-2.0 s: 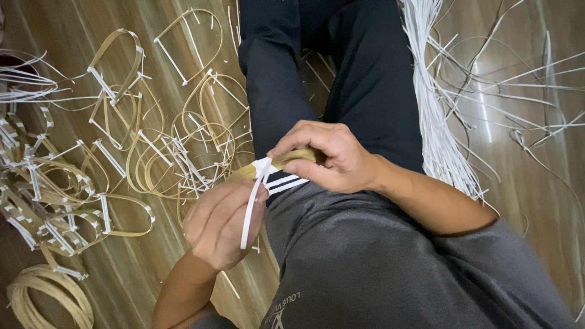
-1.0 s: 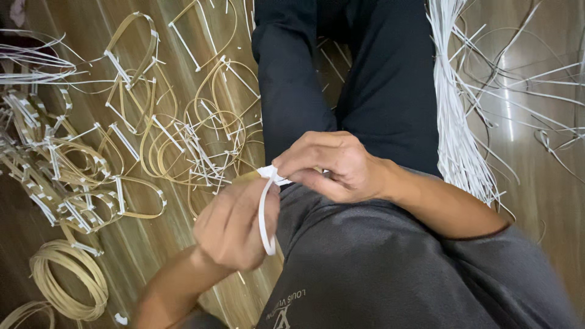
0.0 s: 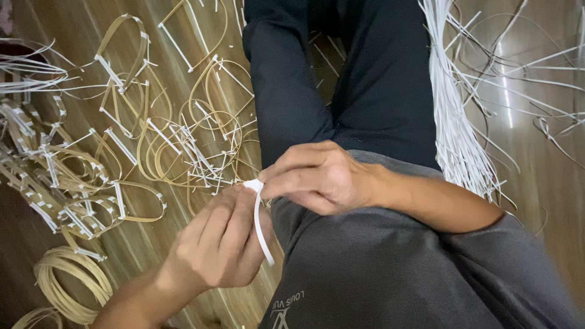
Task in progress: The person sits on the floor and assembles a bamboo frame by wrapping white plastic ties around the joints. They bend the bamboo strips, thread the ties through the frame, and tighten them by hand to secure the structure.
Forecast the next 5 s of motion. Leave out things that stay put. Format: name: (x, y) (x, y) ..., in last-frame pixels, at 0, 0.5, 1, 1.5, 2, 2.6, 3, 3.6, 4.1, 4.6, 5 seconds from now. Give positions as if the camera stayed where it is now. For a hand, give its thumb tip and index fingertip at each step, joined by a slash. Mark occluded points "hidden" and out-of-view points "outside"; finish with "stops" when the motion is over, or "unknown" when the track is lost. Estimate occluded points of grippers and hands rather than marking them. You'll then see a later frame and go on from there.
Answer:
arched bamboo frame: (261, 188) (260, 191) (259, 194) (260, 191) (258, 188) (262, 185) (278, 180) (282, 181) (273, 189) (262, 199) (260, 193)
white plastic tie: (258, 215) (252, 221) (254, 228) (258, 231) (259, 232) (260, 236) (265, 251) (265, 259) (270, 249) (257, 187) (220, 148)
left hand: (263, 209)/(253, 201) (252, 211)/(247, 203) (259, 227)/(250, 212) (261, 228)/(250, 217) (261, 223)/(252, 217) (238, 197)/(239, 194) (249, 214)/(253, 208) (251, 221)/(251, 221) (247, 209)/(252, 209) (216, 182)/(232, 182) (207, 128)/(212, 127)
right hand: (281, 192)/(268, 189) (279, 196)/(265, 193) (276, 202)/(263, 197) (280, 203)/(265, 200) (281, 204)/(269, 202) (280, 207)/(271, 203) (280, 219)/(275, 215) (282, 225)/(277, 224) (283, 218)/(281, 217) (299, 203)/(294, 208) (302, 195)/(295, 197)

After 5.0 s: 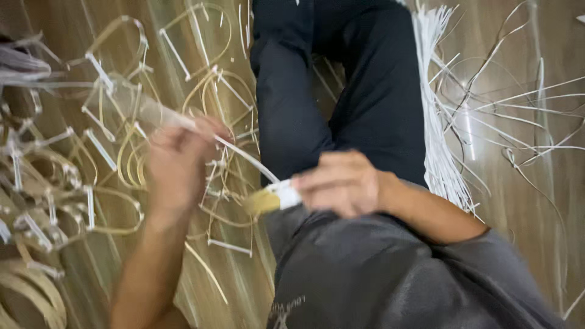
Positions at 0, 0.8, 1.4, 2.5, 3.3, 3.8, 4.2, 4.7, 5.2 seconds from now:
arched bamboo frame: (272, 197) (288, 166) (295, 145) (187, 178) (260, 221) (274, 207) (276, 211) (277, 216) (276, 221)
white plastic tie: (239, 152) (255, 231) (249, 216) (226, 145) (356, 234) (370, 253) (329, 213) (342, 203) (340, 204)
left hand: (229, 132)/(235, 132) (273, 202)/(268, 194) (256, 188)/(256, 184) (177, 127)/(189, 131) (323, 200)/(330, 186) (341, 221)/(344, 216) (322, 230)/(322, 228) (336, 216)/(336, 212) (337, 218)/(336, 210)
right hand: (312, 200)/(306, 202) (300, 159)/(283, 140) (261, 183)/(258, 170) (340, 124)/(328, 114) (329, 201)/(313, 188) (345, 203)/(329, 192) (344, 207)/(328, 199) stops

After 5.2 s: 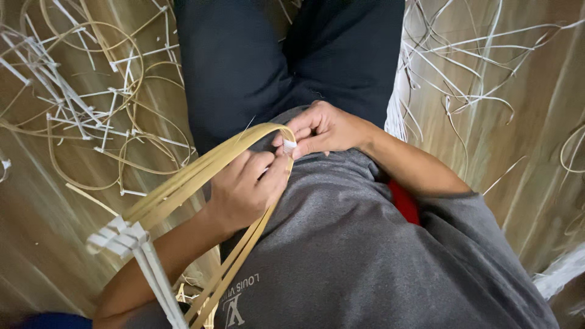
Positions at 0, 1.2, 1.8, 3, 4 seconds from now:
white plastic tie: (289, 147) (288, 150) (287, 148) (272, 170) (251, 141)
left hand: (285, 163)/(286, 155) (288, 164)/(283, 166) (284, 154)/(279, 156) (277, 137)/(278, 131) (254, 140)/(249, 136)
right hand: (293, 153)/(273, 139) (294, 156)/(277, 145) (291, 156)/(273, 143) (284, 159)/(258, 117) (279, 156)/(252, 123)

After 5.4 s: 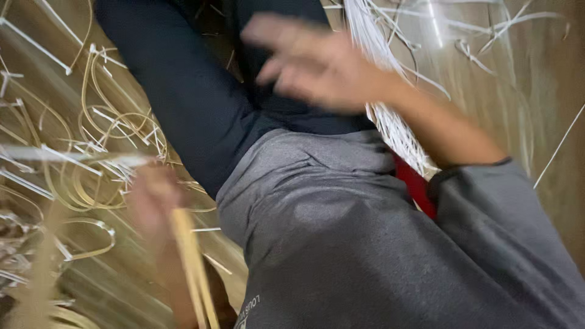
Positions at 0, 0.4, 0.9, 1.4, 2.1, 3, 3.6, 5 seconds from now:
arched bamboo frame: (183, 242) (98, 155) (123, 144) (136, 146) (128, 146) (131, 101) (191, 125) (214, 144)
white plastic tie: (78, 156) outside (9, 79) outside outside (126, 66) (129, 148) (143, 171)
black scissors: hidden (328, 57) (340, 49) (355, 39) (410, 26) (106, 120) outside (352, 60)
left hand: (141, 176)/(159, 167) outside/(23, 217) (50, 222)/(82, 226) (62, 210)/(79, 215) (57, 216)/(86, 227) (68, 196)/(107, 195) (115, 199)/(131, 202) (116, 193)/(145, 205)
right hand: (292, 77)/(275, 69) (328, 73)/(332, 75) (325, 53)/(337, 57) (342, 37)/(345, 38) (401, 55)/(399, 48) (174, 144)/(153, 102) outside outside

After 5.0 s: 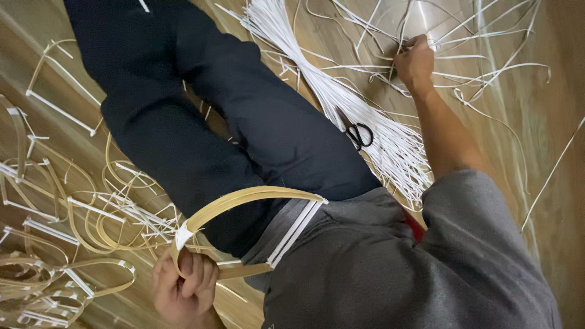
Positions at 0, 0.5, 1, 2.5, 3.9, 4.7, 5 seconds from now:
arched bamboo frame: (239, 206) (242, 199) (254, 199) (259, 189) (260, 187) (215, 171) (154, 149)
white plastic tie: (183, 237) (188, 226) (207, 225) (222, 207) (224, 206) (183, 206) (143, 158)
long white plastic tie: hidden hidden hidden hidden outside (193, 170) (134, 242)
left hand: (162, 260)/(187, 268) (168, 252)/(191, 263) (179, 250)/(202, 256) (190, 232)/(212, 240) (193, 231)/(214, 237) (158, 263)/(174, 257) (160, 225)/(172, 211)
right hand: (397, 46)/(409, 34) (392, 32)/(399, 24) (355, 4)/outside (353, 2)/outside (348, 5)/outside (315, 151)/(300, 121) (184, 254)/(132, 247)

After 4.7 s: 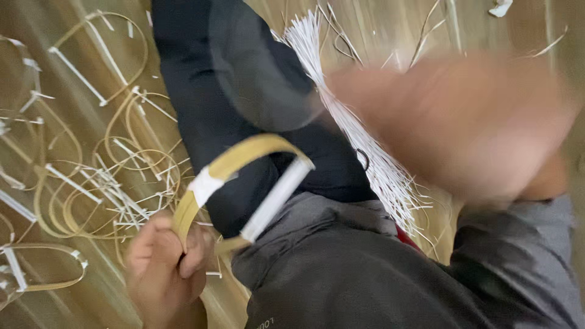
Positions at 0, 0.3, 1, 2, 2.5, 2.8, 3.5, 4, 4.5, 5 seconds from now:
arched bamboo frame: (242, 160) (203, 124) (218, 123) (135, 126) (246, 154) (250, 164) (258, 162) (246, 160) (254, 171) (295, 186)
white plastic tie: (205, 186) (192, 129) (210, 126) (109, 130) (252, 154) (253, 166) (265, 161) (237, 162) (248, 178) (299, 181)
long white plastic tie: (274, 126) (173, 196) (163, 205) (315, 97) (301, 190) (243, 222) (246, 212) (232, 214) (231, 225) (226, 192)
left hand: (169, 234)/(184, 232) (186, 194)/(198, 186) (180, 178)/(203, 196) (101, 196)/(130, 206) (220, 209)/(229, 217) (229, 212)/(236, 217) (238, 206)/(243, 212) (204, 206)/(217, 212) (225, 224)/(238, 230) (247, 215)/(265, 222)
right hand: (373, 126)/(370, 102) (227, 208)/(199, 182) (238, 214)/(207, 209) (491, 13)/(485, 14) (328, 181)/(314, 135) (256, 241)/(257, 228) (259, 228)/(269, 219) (256, 225)/(261, 212) (255, 188)/(252, 183) (205, 174)/(206, 167)

